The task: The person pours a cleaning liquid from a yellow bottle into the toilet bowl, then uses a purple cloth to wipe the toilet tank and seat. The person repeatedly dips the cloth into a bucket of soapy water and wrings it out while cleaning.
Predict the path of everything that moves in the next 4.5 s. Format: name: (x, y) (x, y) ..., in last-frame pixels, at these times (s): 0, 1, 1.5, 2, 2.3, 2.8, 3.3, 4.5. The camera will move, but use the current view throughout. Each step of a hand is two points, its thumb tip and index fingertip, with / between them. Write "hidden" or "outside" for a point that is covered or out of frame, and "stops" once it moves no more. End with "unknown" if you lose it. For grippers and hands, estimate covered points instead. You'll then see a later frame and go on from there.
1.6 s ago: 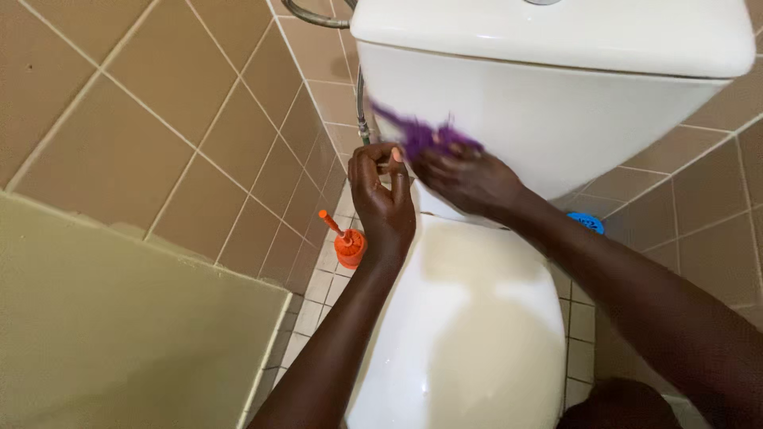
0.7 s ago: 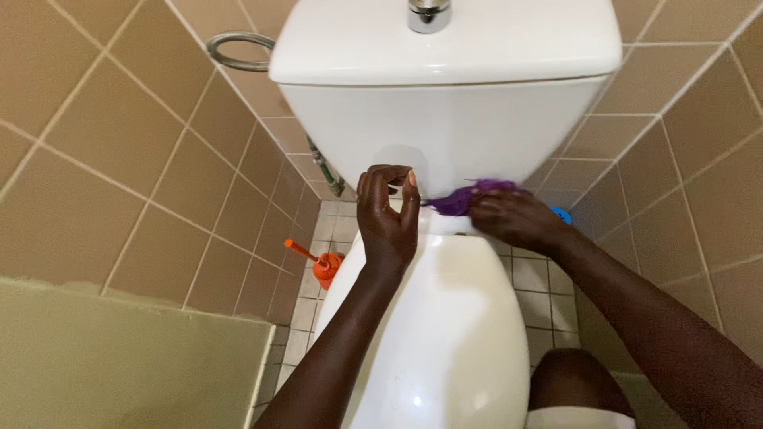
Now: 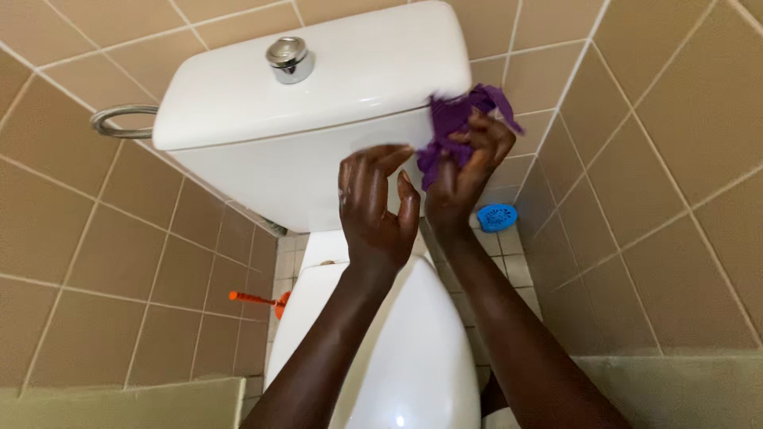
purple cloth: (459, 123) (456, 188) (485, 79) (467, 168) (445, 203) (479, 138) (308, 209) (167, 172)
left hand: (402, 175)/(406, 149) (416, 150)/(441, 84) (409, 148)/(440, 80) (403, 149)/(437, 89) (404, 148)/(438, 91) (358, 185)/(380, 139) (244, 254)/(223, 244) (195, 190)/(170, 175)
right hand: (452, 153)/(463, 125) (469, 161)/(455, 155) (502, 57)/(485, 35) (480, 160)/(459, 152) (455, 186)/(442, 188) (421, 168)/(435, 135) (259, 243)/(255, 238) (178, 183)/(88, 135)

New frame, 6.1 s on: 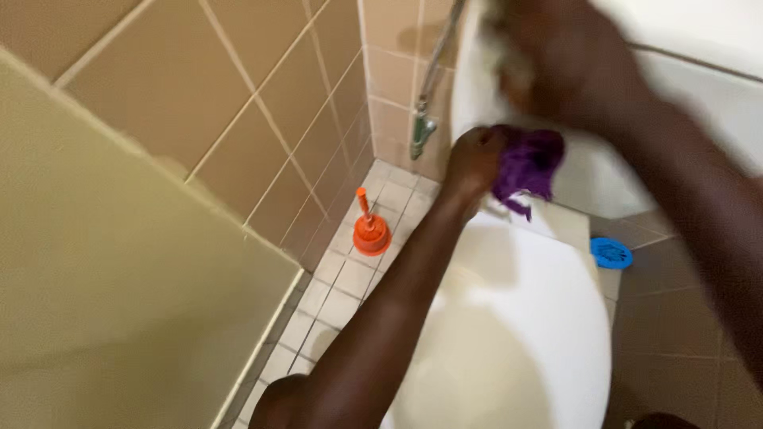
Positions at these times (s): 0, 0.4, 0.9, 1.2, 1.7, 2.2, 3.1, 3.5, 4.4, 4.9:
purple cloth: (527, 164) (501, 213) (534, 205) (658, 248) (478, 200) (582, 223) (436, 276) (456, 245) (420, 389) (394, 402)
left hand: (509, 128)/(519, 144) (476, 177)/(483, 191) (477, 193)/(466, 192) (482, 197)/(472, 201) (449, 190)/(443, 181) (456, 203)/(450, 193) (424, 201)/(421, 203) (395, 226)/(397, 231) (364, 259)/(371, 267) (363, 251)/(378, 268)
right hand: (502, 75)/(498, 28) (504, 204)/(496, 179) (540, 197)/(534, 204) (665, 246)/(660, 231) (469, 190)/(466, 190) (580, 225)/(577, 232) (436, 302)/(435, 288) (448, 247)/(455, 234) (425, 397)/(400, 369) (394, 387)/(364, 355)

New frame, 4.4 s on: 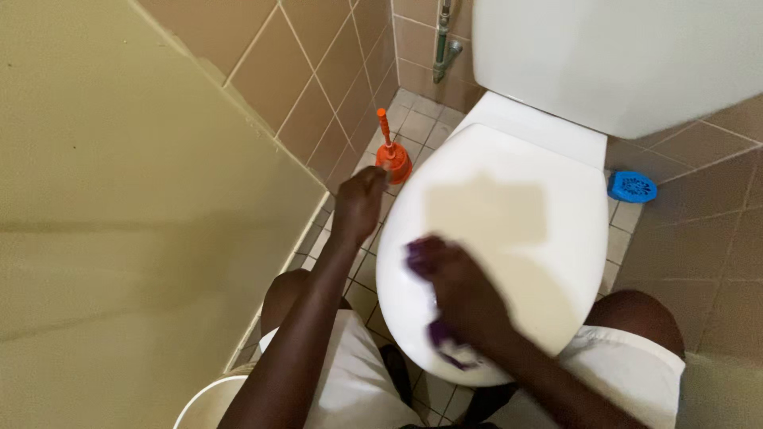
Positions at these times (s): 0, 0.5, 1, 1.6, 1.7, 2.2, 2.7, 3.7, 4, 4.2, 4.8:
purple cloth: (429, 280) (407, 288) (432, 214) (496, 333) (537, 283) (433, 349) (523, 334) (457, 244) (492, 269) (483, 182) (506, 252)
left hand: (383, 169)/(389, 180) (382, 161)/(396, 181) (394, 157)/(394, 198) (480, 187)/(448, 186) (495, 190)/(461, 181) (579, 261)/(555, 246) (604, 261)/(576, 248) (465, 167)/(458, 172) (440, 166)/(438, 171) (427, 166)/(428, 171) (430, 159)/(431, 169)
right hand: (433, 287)/(413, 263) (406, 278)/(382, 250) (435, 181)/(438, 154) (488, 354)/(482, 323) (534, 295)/(533, 259) (425, 388)/(424, 344) (541, 317)/(578, 299) (413, 212)/(428, 197) (495, 271)/(493, 235) (456, 172)/(479, 139) (506, 253)/(500, 224)

